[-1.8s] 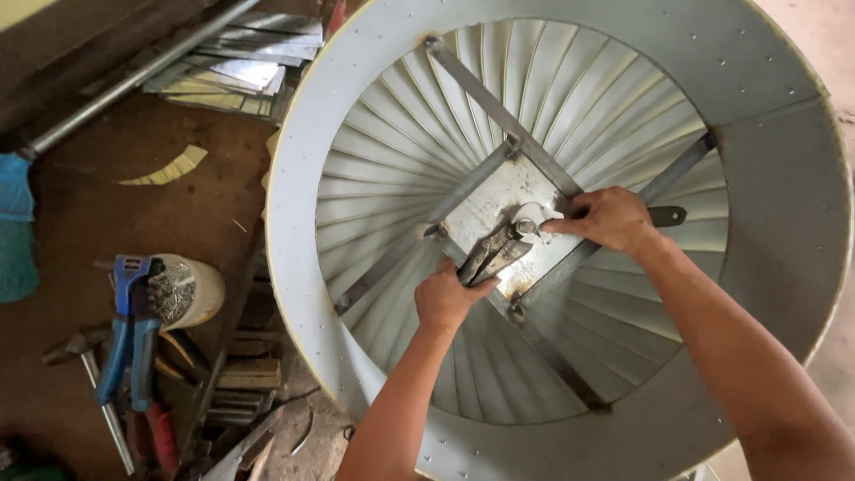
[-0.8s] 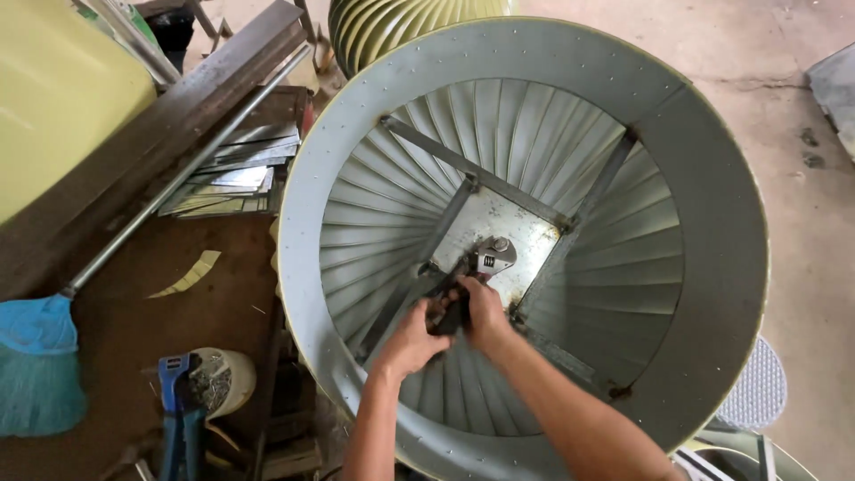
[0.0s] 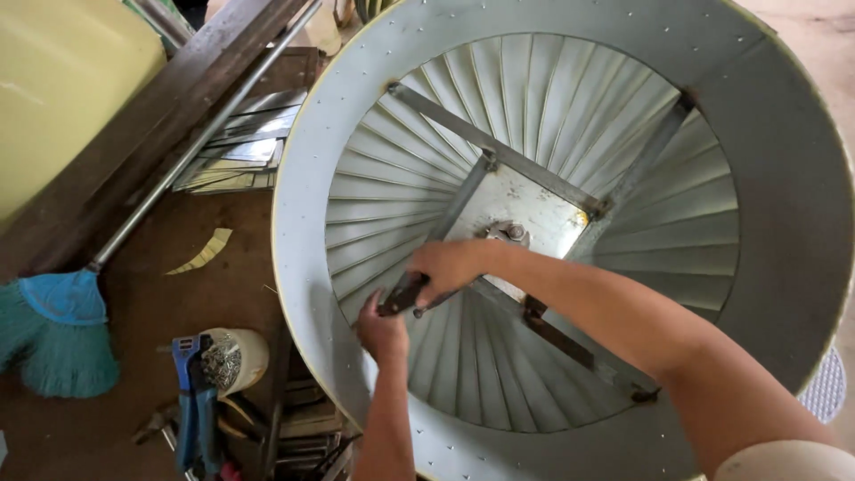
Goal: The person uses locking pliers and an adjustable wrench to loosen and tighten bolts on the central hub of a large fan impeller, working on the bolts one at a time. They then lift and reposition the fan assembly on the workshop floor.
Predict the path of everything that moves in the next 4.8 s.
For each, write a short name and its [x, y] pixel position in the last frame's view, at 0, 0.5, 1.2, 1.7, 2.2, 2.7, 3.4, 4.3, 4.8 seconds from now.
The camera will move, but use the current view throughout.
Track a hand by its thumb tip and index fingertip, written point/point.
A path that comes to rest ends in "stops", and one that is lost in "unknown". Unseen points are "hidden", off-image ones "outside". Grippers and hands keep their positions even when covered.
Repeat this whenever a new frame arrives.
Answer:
adjustable wrench with black handle: [441, 271] [566, 178] [482, 296] [461, 204] [511, 163] [495, 164] [489, 163] [521, 149] [568, 163]
metal locking pliers: [469, 276] [469, 268] [452, 280] [447, 275] [456, 267] [475, 275] [476, 275] [471, 277] [469, 276]
left hand: [405, 293]/[390, 297] [450, 304]/[395, 285] [434, 295]/[399, 286] [450, 301]/[394, 280] [492, 257]/[479, 264] [499, 236]/[508, 240] [513, 238]/[517, 237] [501, 231]/[508, 227] [501, 236]/[507, 230]
right hand: [425, 310]/[425, 288] [584, 135]/[601, 113] [454, 379]/[448, 332] [401, 193]/[412, 171] [485, 105]/[501, 106] [455, 112]/[471, 112] [447, 109]/[463, 108] [503, 89]/[522, 86] [589, 105]/[599, 115]

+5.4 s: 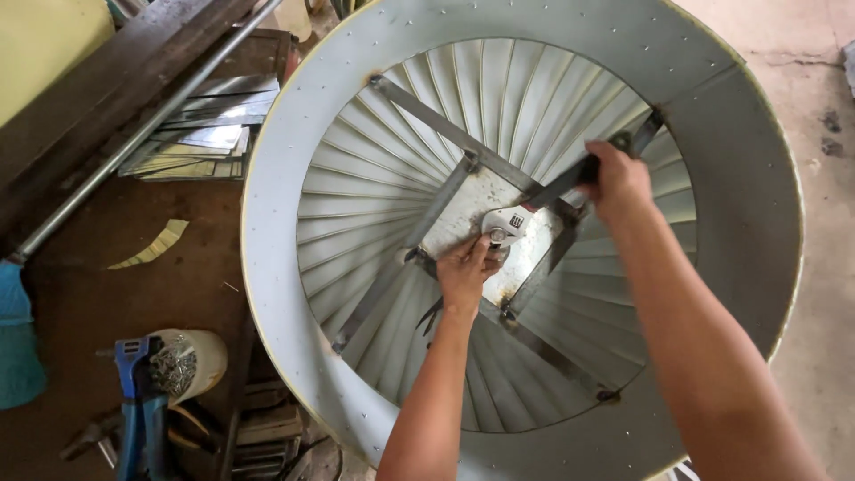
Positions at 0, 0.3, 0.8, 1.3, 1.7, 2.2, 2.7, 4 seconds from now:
adjustable wrench with black handle: [557, 188] [570, 234] [539, 290] [452, 305] [402, 240] [505, 136] [694, 242] [526, 168]
metal locking pliers: [457, 283] [455, 285] [444, 279] [419, 295] [419, 295] [429, 288] [450, 277] [444, 287]
left hand: [484, 240]/[488, 236] [487, 238]/[490, 234] [451, 298]/[443, 312] [435, 339]/[441, 351] [337, 236]/[346, 243] [487, 270]/[456, 253] [496, 254]/[477, 235] [489, 261]/[474, 255]
right hand: [593, 143]/[591, 152] [603, 221]/[607, 223] [536, 312]/[548, 325] [441, 304]/[432, 319] [384, 259]/[375, 225] [483, 110]/[500, 93] [680, 216]/[695, 217] [537, 134]/[535, 139]

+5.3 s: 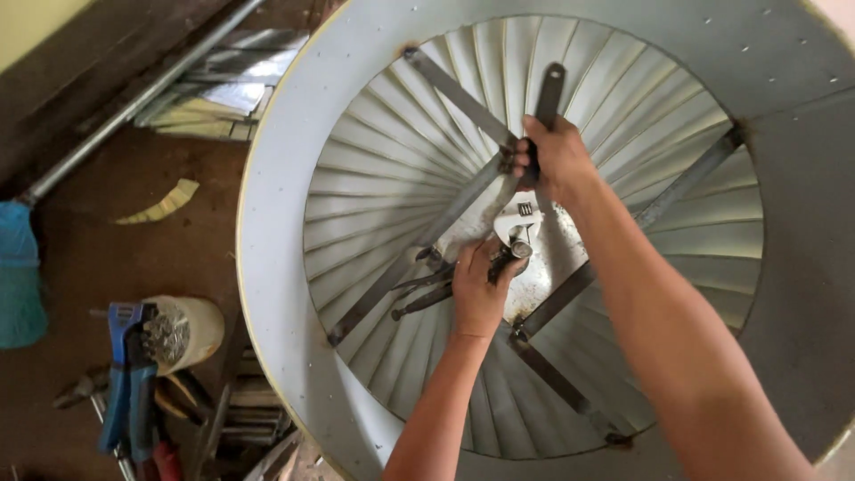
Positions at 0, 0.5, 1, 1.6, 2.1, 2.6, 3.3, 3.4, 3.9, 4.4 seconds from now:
adjustable wrench with black handle: [536, 160] [597, 180] [595, 184] [608, 245] [606, 275] [604, 285] [602, 256] [608, 258] [612, 234] [590, 253]
metal locking pliers: [457, 278] [454, 279] [452, 282] [446, 286] [446, 294] [463, 306] [463, 306] [463, 306] [475, 314] [467, 286]
left hand: [520, 258]/[497, 238] [515, 258]/[503, 237] [514, 258]/[502, 240] [514, 260]/[504, 240] [496, 266]/[501, 244] [549, 271]/[549, 266] [553, 250]/[549, 248] [551, 250]/[551, 247] [531, 295]/[502, 280] [469, 313]/[426, 295]
right hand: [529, 116]/[534, 123] [613, 144]/[608, 154] [614, 150]/[613, 161] [650, 231]/[632, 232] [641, 268]/[631, 270] [634, 279]/[622, 277] [630, 251]/[608, 254] [627, 254]/[619, 269] [538, 250]/[570, 247] [541, 260]/[573, 274]

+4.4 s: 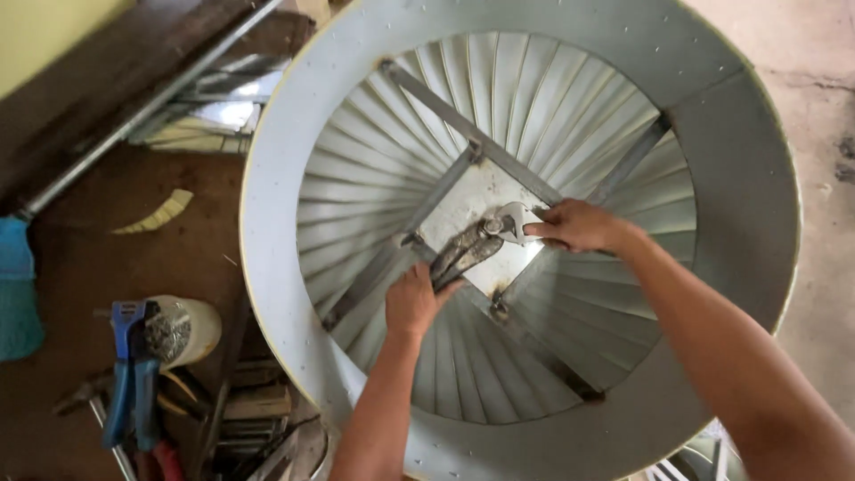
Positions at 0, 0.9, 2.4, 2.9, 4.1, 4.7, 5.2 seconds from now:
adjustable wrench with black handle: [568, 228] [567, 246] [476, 292] [522, 312] [564, 227] [483, 291] [516, 302]
metal locking pliers: [461, 257] [462, 259] [443, 257] [447, 261] [444, 250] [434, 250] [441, 248]
left hand: [461, 290]/[421, 276] [458, 282]/[420, 276] [458, 289]/[423, 280] [453, 285]/[415, 269] [450, 281]/[391, 227] [449, 278]/[392, 225] [450, 274]/[392, 223]
right hand: [526, 235]/[553, 250] [526, 237]/[550, 259] [488, 243]/[477, 271] [513, 261]/[510, 288] [505, 235]/[538, 248] [491, 240]/[483, 272] [511, 257]/[510, 291]

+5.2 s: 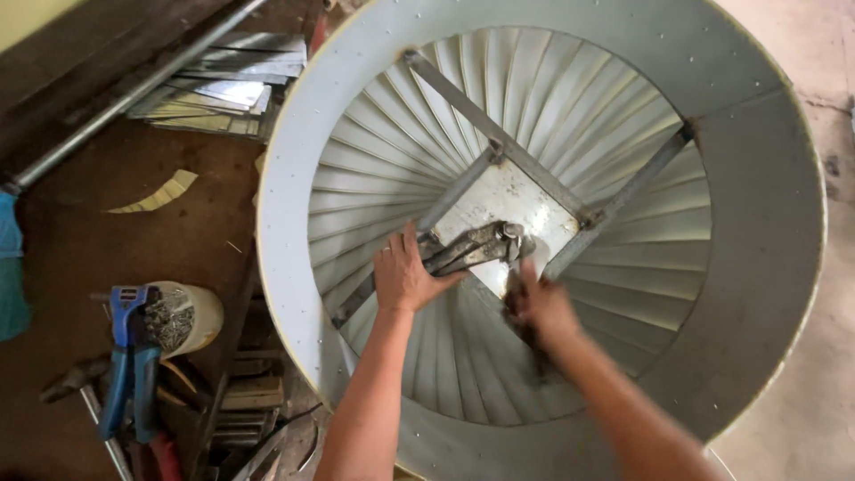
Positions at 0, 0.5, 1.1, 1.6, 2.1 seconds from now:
adjustable wrench with black handle: [529, 307] [585, 223] [563, 267] [570, 293] [572, 320]
metal locking pliers: [465, 250] [465, 251] [465, 252] [457, 268] [446, 276]
left hand: [465, 276]/[408, 221] [466, 279]/[406, 225] [465, 280]/[408, 222] [493, 272]/[458, 227] [484, 238]/[473, 236]
right hand: [527, 261]/[522, 295] [525, 231]/[560, 244] [522, 242]/[534, 266] [535, 259]/[547, 289] [555, 267]/[549, 287]

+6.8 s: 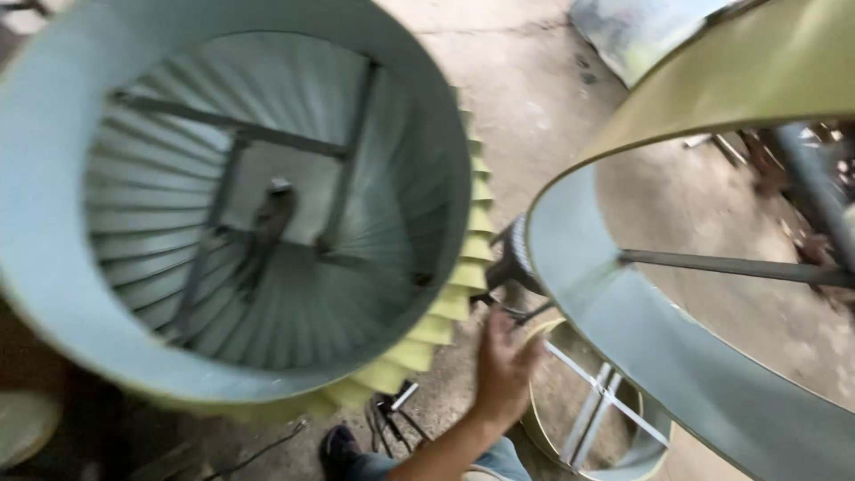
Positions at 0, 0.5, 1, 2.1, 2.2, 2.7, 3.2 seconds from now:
metal base ring with crossbars: hidden [524, 157] [463, 178] [426, 196] [427, 194] [417, 191] [380, 193]
left hand: [546, 333]/[508, 305] [468, 240]/[492, 251] [204, 166]/[207, 151] [239, 174]/[238, 162] [240, 174]/[238, 162] [230, 167]/[229, 154] [185, 202]/[170, 210]

